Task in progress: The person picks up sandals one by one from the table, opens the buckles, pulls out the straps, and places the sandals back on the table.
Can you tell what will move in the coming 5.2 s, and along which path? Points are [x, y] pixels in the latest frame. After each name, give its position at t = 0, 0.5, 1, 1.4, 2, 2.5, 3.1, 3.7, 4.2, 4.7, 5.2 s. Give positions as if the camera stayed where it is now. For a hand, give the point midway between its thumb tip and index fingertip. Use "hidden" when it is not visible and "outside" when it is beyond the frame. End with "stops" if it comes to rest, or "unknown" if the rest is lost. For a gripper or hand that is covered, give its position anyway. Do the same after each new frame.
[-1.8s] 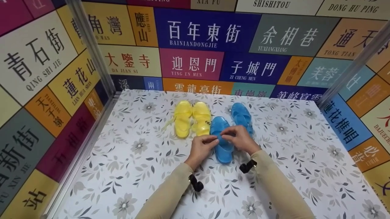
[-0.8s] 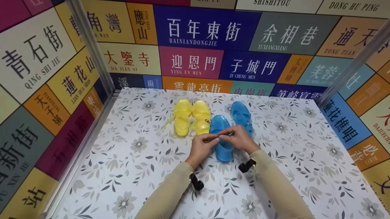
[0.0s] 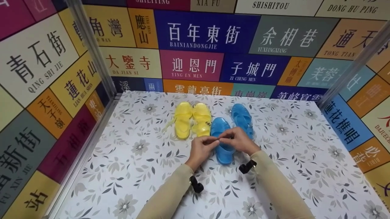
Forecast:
right hand: [222, 136] [222, 135] [222, 135] [222, 136] [222, 135] [224, 134] [222, 137] [221, 137] [225, 134] [229, 129] [223, 136]

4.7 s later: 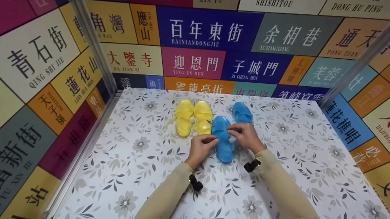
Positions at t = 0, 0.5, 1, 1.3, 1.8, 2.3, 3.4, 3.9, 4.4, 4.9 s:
blue plastic sandal: [223, 139] [223, 139] [224, 139] [223, 139] [223, 138] [224, 137] [223, 124] [223, 122] stops
left hand: [221, 135] [222, 135] [221, 137] [222, 143] [225, 149] [226, 145] [225, 135] stops
right hand: [230, 128] [224, 134] [229, 134] [233, 142] [229, 149] [229, 146] [232, 134] [231, 131] stops

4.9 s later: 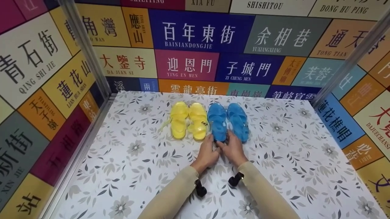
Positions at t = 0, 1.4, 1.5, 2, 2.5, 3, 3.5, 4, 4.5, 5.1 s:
blue plastic sandal: [238, 122] [238, 122] [238, 122] [238, 122] [238, 128] [239, 135] [239, 138] stops
left hand: [221, 136] [239, 138] [239, 136] [242, 133] [244, 139] [244, 147] [240, 151] [235, 151] [248, 137] [252, 141]
right hand: [225, 132] [250, 134] [249, 132] [247, 132] [248, 138] [248, 146] [249, 150] [250, 149] [253, 139] [252, 141]

